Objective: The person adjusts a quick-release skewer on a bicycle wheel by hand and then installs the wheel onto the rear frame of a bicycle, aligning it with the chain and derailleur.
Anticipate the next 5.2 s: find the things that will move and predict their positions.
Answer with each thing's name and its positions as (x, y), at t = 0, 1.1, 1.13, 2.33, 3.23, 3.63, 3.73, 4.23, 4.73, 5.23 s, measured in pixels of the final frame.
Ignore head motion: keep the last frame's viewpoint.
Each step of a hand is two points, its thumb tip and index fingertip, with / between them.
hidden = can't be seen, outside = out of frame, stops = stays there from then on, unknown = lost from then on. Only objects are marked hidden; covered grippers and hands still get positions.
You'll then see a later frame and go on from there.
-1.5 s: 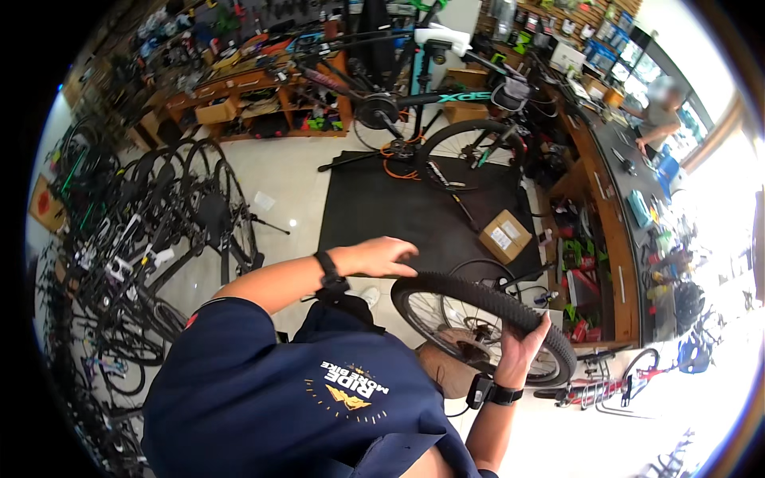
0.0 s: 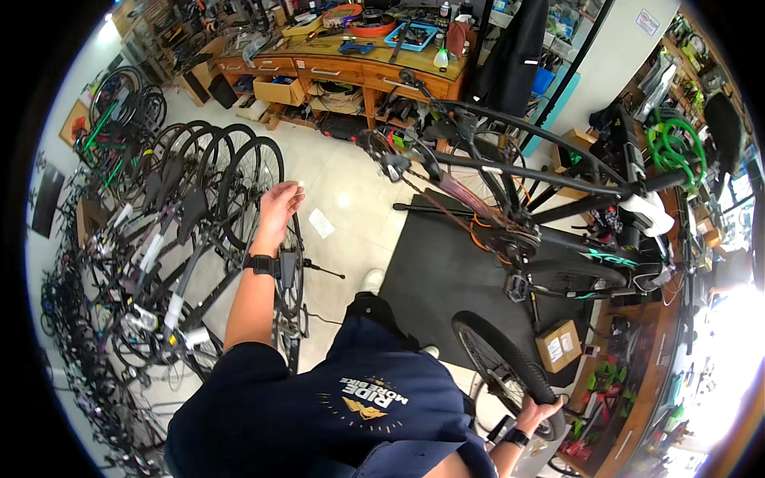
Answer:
bicycle wheel with knobby black tire: (507, 374) (415, 286) (412, 279) (356, 177) (365, 149) (366, 143) (367, 143) (369, 138) (366, 139) (370, 132)
small orange plastic piece: (300, 186) hidden hidden hidden (387, 52) stops
left hand: (294, 186)/(296, 183) (361, 53)/(360, 54) (363, 53)/(362, 54) (394, 58)/(395, 58) (365, 45)/(365, 44) (342, 46)/(343, 44) (344, 46)/(344, 44) (352, 47)/(352, 45) (354, 46)/(356, 45) (351, 35)/(351, 35)
right hand: (563, 395)/(555, 383) (461, 330)/(459, 319) (457, 329)/(456, 318) (376, 198)/(371, 196) (383, 158)/(375, 157) (385, 150)/(378, 149) (384, 149)/(378, 149) (382, 143)/(376, 144) (381, 144)/(376, 144) (380, 136)/(375, 137)

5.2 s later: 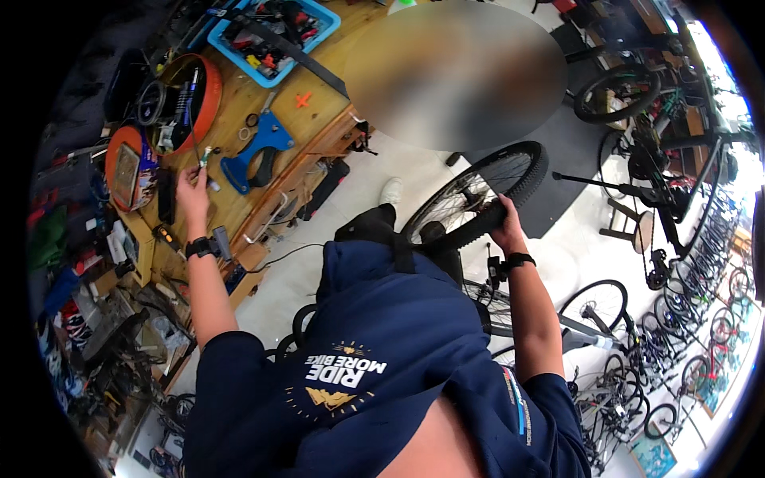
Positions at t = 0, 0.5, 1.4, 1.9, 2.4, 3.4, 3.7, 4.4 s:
bicycle wheel with knobby black tire: (475, 198) (470, 192) (514, 162) (556, 198) (556, 201) (550, 190) (546, 183) (511, 166)
quick-release skewer with black lever: (197, 153) (216, 137) (409, 124) (446, 128) (451, 129) (485, 145) (475, 141) hidden
left hand: (203, 167)/(198, 166) (231, 151)/(229, 141) (380, 123)/(379, 120) (421, 120)/(421, 115) (423, 121)/(424, 118) (467, 144)/(476, 128) (470, 144)/(475, 122) (228, 150)/(223, 146)
right hand: (502, 194)/(494, 199) (497, 188)/(492, 195) (559, 175)/(547, 178) (612, 250)/(589, 232) (612, 256)/(587, 237) (599, 249)/(577, 229) (600, 243)/(576, 223) (601, 179)/(577, 178)

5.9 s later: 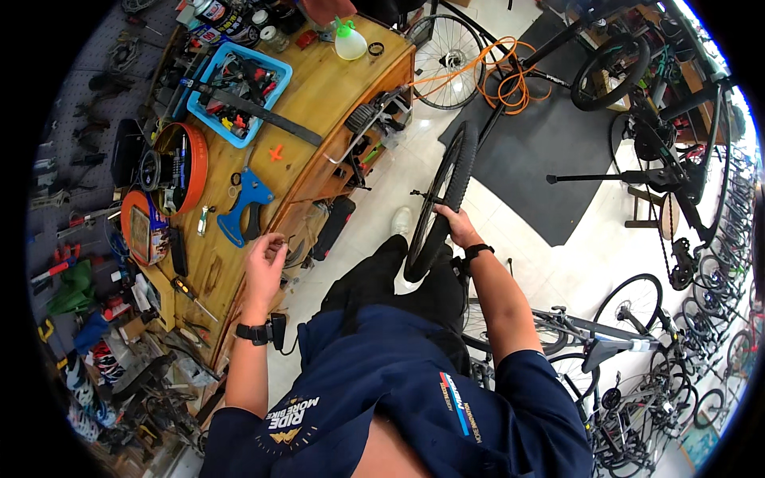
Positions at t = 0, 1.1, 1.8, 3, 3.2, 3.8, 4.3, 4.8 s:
quick-release skewer with black lever: (417, 194) hidden (415, 199) (415, 199) (410, 204) (410, 205) (430, 170) (430, 170)
small black skewer nut: (214, 209) hidden hidden hidden hidden hidden (397, 201) (432, 212)
small skewer spring: (288, 237) hidden hidden hidden (454, 209) (454, 206) (458, 181) (458, 181)
left hand: (284, 247)/(282, 238) (439, 224)/(437, 206) (214, 213)/(210, 208) (400, 203)/(398, 202) (403, 210)/(402, 207) (402, 214)/(402, 211) (407, 203)/(399, 191) (426, 210)/(429, 190)
right hand: (439, 205)/(436, 207) (438, 218)/(437, 228) (477, 244)/(471, 239) (462, 219)/(461, 220) (458, 217)/(456, 219) (455, 215)/(453, 217) (470, 204)/(469, 208) (432, 212)/(436, 201)

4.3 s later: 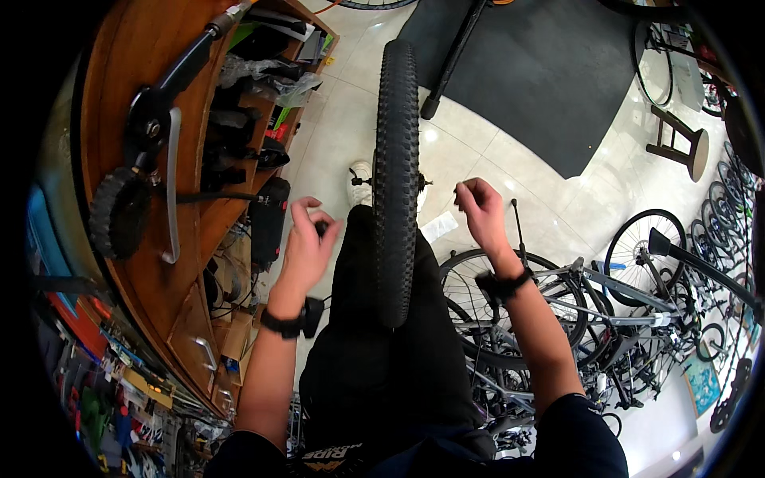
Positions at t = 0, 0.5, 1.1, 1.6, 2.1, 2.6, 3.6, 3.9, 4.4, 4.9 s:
small black skewer nut: (320, 227) (375, 321) (457, 215) (434, 182) (433, 185) (432, 185) hidden hidden hidden (435, 184)
left hand: (340, 223)/(320, 203) (363, 311)/(358, 266) (349, 247)/(330, 211) (355, 188)/(360, 176) (358, 187)/(355, 182) (349, 179)/(352, 182) (357, 185)/(354, 173) (360, 177)/(354, 163) (353, 162)/(344, 157) (349, 162)/(342, 157)
right hand: (455, 190)/(455, 193) (374, 328)/(378, 307) (462, 222)/(454, 204) (437, 179)/(433, 176) (436, 184)/(432, 180) (432, 177)/(434, 193) (432, 170)/(431, 186) stops

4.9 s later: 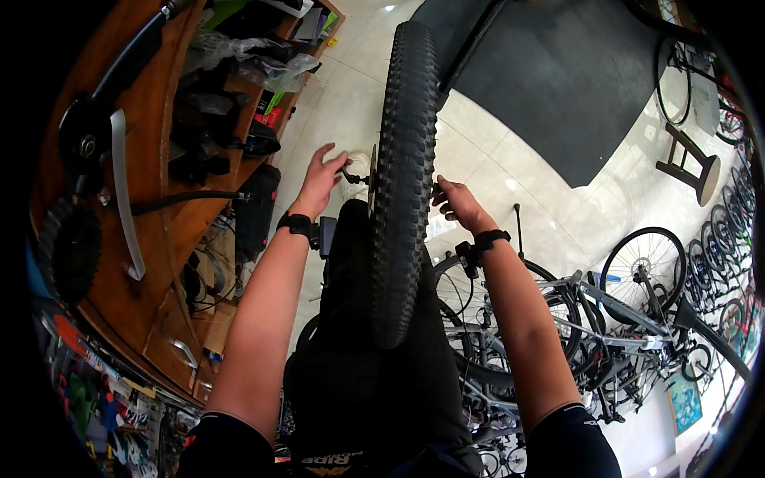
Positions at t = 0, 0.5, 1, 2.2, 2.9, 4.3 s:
bicycle wheel with knobby black tire: (403, 184) (397, 183) (387, 184) (442, 261) (569, 403) hidden
quick-release skewer with black lever: (355, 179) (354, 178) (340, 179) (372, 201) (544, 307) hidden
left hand: (344, 157)/(338, 149) (344, 166)/(339, 153) (335, 182)/(332, 173) (254, 313)/(252, 298) (314, 436)/(311, 413) unknown
right hand: (439, 175)/(433, 190) (439, 179)/(434, 188) (435, 178)/(429, 193) (407, 263)/(409, 246) (570, 356)/(554, 338) unknown

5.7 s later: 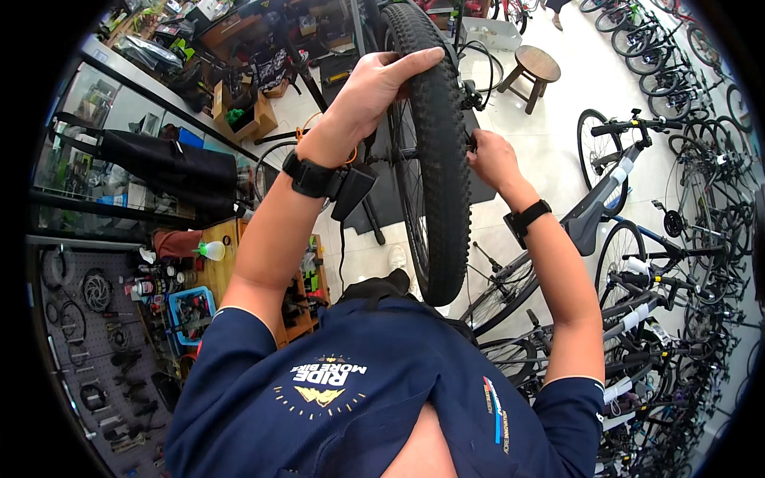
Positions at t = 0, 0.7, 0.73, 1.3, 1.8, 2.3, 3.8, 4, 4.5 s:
bicycle wheel with knobby black tire: (428, 155) (449, 131) (450, 130) (446, 118) (432, 114) (438, 109) (432, 61) (426, 46) (442, 48)
quick-release skewer with black lever: (382, 157) (394, 134) (395, 133) (381, 127) hidden hidden (352, 77) (357, 70) (371, 53)
rear derailleur with chain: (471, 134) (473, 139) (473, 139) (475, 143) (468, 137) (470, 139) (469, 150) (465, 147) (469, 142)
left hand: (435, 53)/(437, 66) outside/(458, 19) outside/(461, 17) outside outside/(444, 3) outside outside outside outside
right hand: (465, 146)/(478, 147) (473, 159)/(470, 155) (473, 159)/(470, 155) (473, 156)/(479, 151) (475, 148)/(484, 147) (470, 160)/(480, 158) (461, 171)/(473, 164) (459, 167)/(471, 159) (468, 157)/(473, 146)

